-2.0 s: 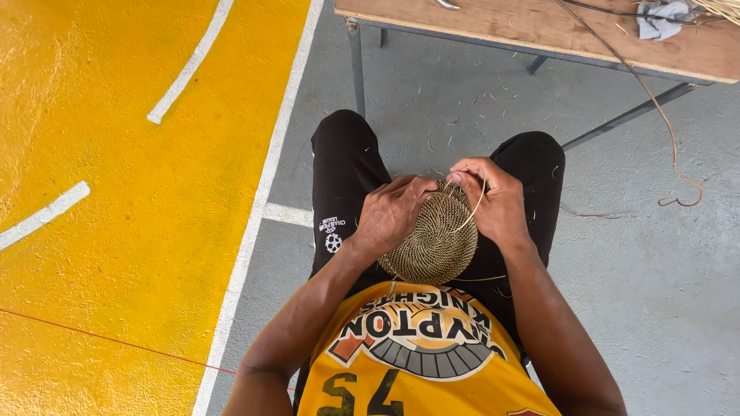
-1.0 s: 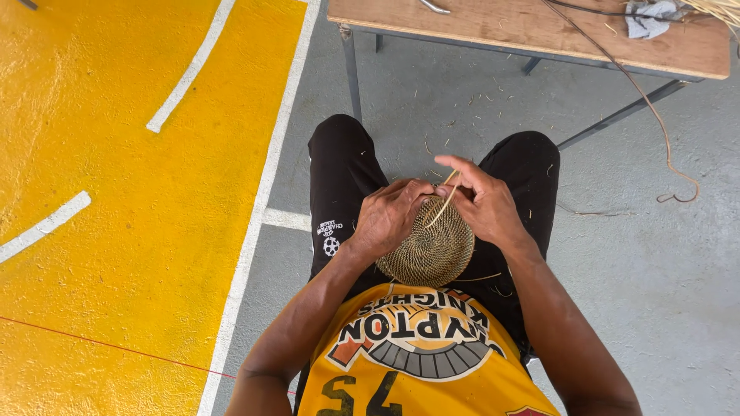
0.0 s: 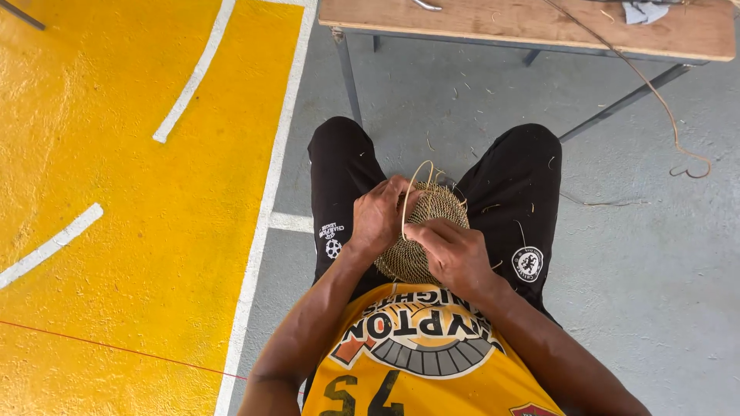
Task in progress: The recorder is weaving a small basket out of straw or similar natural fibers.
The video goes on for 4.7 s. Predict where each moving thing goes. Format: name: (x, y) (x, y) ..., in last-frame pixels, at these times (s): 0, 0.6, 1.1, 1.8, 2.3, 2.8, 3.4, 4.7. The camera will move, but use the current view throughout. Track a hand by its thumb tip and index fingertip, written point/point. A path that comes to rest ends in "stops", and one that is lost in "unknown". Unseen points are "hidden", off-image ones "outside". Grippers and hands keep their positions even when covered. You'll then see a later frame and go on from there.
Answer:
long straw weaving strand: (419, 169) (452, 144) (462, 108) (458, 108) (459, 109) (501, 155) (486, 136) (456, 109)
right hand: (418, 237)/(410, 229) (434, 216)/(437, 213) (429, 195)/(432, 189) (430, 194)/(433, 189) (441, 194)/(445, 189) (442, 190)/(443, 187) (437, 193)/(437, 195) (434, 201)/(432, 189)

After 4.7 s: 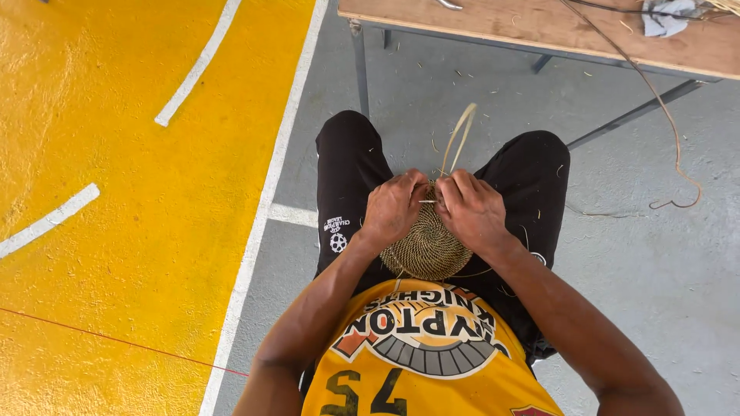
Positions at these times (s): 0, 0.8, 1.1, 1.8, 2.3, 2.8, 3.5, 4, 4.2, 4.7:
small round woven basket: (425, 235) (424, 235) (433, 221) (437, 233) (437, 233) (436, 237) (425, 238) (426, 240) (431, 231) (435, 225)
long straw weaving strand: (472, 106) (477, 115) (450, 170) (460, 181) (466, 181) (460, 186) (452, 173) (449, 181) (425, 196) (416, 201)
right hand: (444, 199)/(443, 186) (436, 203)/(436, 197) (407, 250)/(400, 249) (451, 173)/(451, 163) (454, 174)/(454, 166) (446, 186)/(447, 174) (430, 211)/(434, 204) (434, 226)/(430, 218) (419, 246)/(418, 224) (420, 248)/(414, 236)

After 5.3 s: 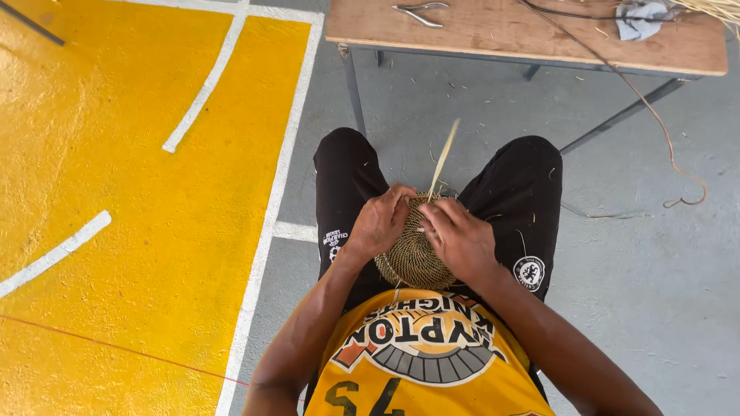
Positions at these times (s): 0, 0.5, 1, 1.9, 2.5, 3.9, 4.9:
small round woven basket: (416, 243) (412, 243) (423, 234) (431, 242) (432, 244) (419, 240) (413, 244)
long straw weaving strand: (447, 144) (441, 161) (400, 230) (456, 199) (451, 202) (432, 165) (469, 150)
left hand: (403, 201)/(409, 192) (408, 200)/(408, 195) (405, 190)/(402, 189) (421, 208)/(419, 200) (421, 209)/(418, 201) (414, 195)/(408, 190) (404, 198)/(410, 184)
right hand: (421, 221)/(424, 207) (419, 231)/(421, 232) (379, 299)/(375, 292) (441, 187)/(442, 177) (439, 195)/(436, 194) (447, 232)/(440, 224) (423, 207)/(427, 202)

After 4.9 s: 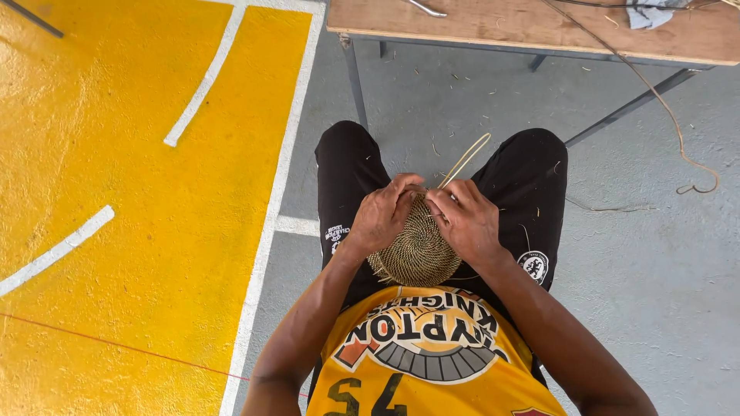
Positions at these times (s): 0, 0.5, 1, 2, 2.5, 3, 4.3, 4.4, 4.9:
small round woven basket: (419, 239) (422, 229) (429, 238) (428, 241) (423, 242) (429, 242) (419, 227) (415, 225) (422, 202)
long straw weaving strand: (476, 144) (435, 188) (444, 201) (442, 202) (446, 191) (457, 167) (402, 214) (379, 136) (356, 67)
left hand: (409, 193)/(416, 179) (413, 197)/(412, 188) (427, 206)/(415, 193) (420, 203)/(417, 197) (428, 203)/(428, 197) (418, 206)/(442, 196) (410, 182)/(412, 179) (406, 173)/(410, 169) (423, 150)/(427, 151)
right hand: (429, 202)/(433, 197) (403, 263)/(407, 255) (451, 213)/(455, 204) (448, 213)/(455, 209) (435, 211)/(440, 202) (446, 187)/(452, 186) (437, 261)/(426, 237) (507, 198)/(501, 184) (470, 198)/(460, 214)

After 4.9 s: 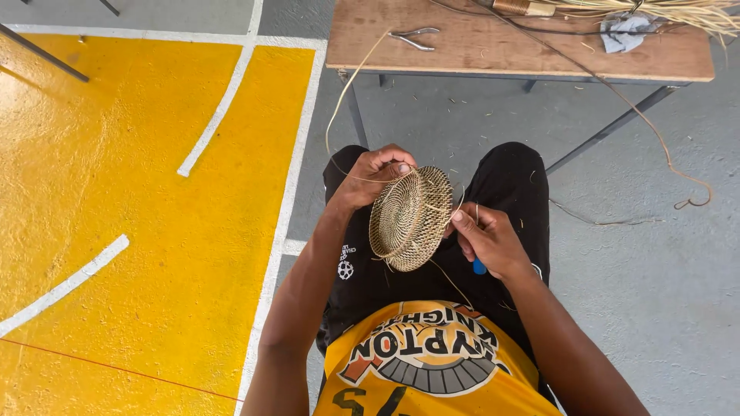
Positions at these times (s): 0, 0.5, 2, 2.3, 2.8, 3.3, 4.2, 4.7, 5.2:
small round woven basket: (412, 218) (431, 203) (349, 180) (345, 181) (353, 180) (356, 180) (360, 177) stops
long straw weaving strand: (342, 92) (349, 170) (309, 118) (304, 125) (319, 111) (336, 111) (387, 114) (386, 108) (378, 112)
blue-handled awl: (479, 265) (466, 260) hidden outside outside stops
small wooden-handled knife: (516, 7) (516, 7) (516, 7) (516, 7) (475, 24) (448, 85) (394, 200) stops
left hand: (411, 168)/(416, 169) (396, 154)/(396, 146) (354, 203)/(349, 198) (360, 210)/(355, 202) (369, 208)/(364, 199) (377, 208)/(370, 197) (386, 215)/(381, 200) (386, 217)/(381, 202) (388, 222)/(382, 205)
right hand: (458, 213)/(450, 229) (458, 216)/(453, 217) (451, 69)/(442, 47) (417, 38)/(419, 16) (482, 26)/(482, 25) (496, 16)/(495, 2) (398, 210)/(415, 178) (400, 210)/(412, 183) (405, 208)/(412, 186)

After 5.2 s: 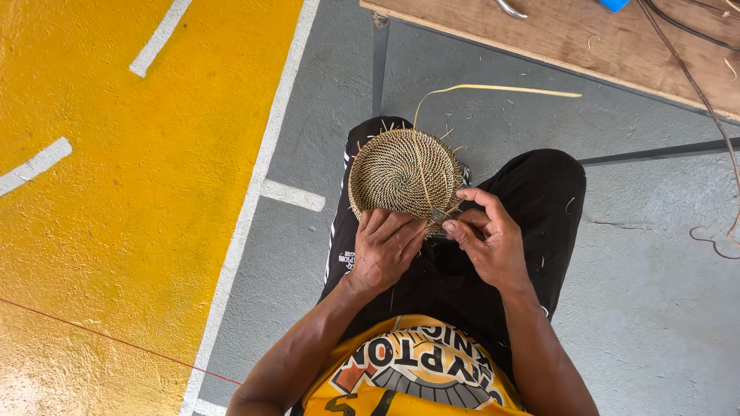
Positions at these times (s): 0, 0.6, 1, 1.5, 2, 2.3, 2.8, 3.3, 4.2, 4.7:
small round woven basket: (405, 179) (384, 181) (393, 180) (392, 180) (391, 181) (392, 180) (383, 184) stops
long straw weaving strand: (445, 90) (390, 90) (424, 105) (372, 82) (400, 108) (398, 88) (416, 102) (399, 87) (414, 81) (409, 82)
small wooden-handled knife: (442, 217) (585, 172) (425, 227) (427, 224) (426, 220) (426, 221) (490, 194) (423, 221) (456, 200) (425, 220)
left hand: (425, 234)/(424, 218) (402, 228)/(402, 217) (412, 232)/(411, 222) (412, 232)/(412, 219) (413, 232)/(413, 217) (414, 232)/(412, 218) (404, 231)/(404, 220) stops
right hand: (449, 224)/(461, 195) (579, 176)/(578, 166) (427, 233)/(446, 192) (430, 230)/(445, 200) (433, 226)/(443, 201) (435, 226)/(443, 200) (492, 199)/(499, 176) (428, 227)/(440, 199) (459, 208)/(460, 187) (427, 225)/(439, 198)

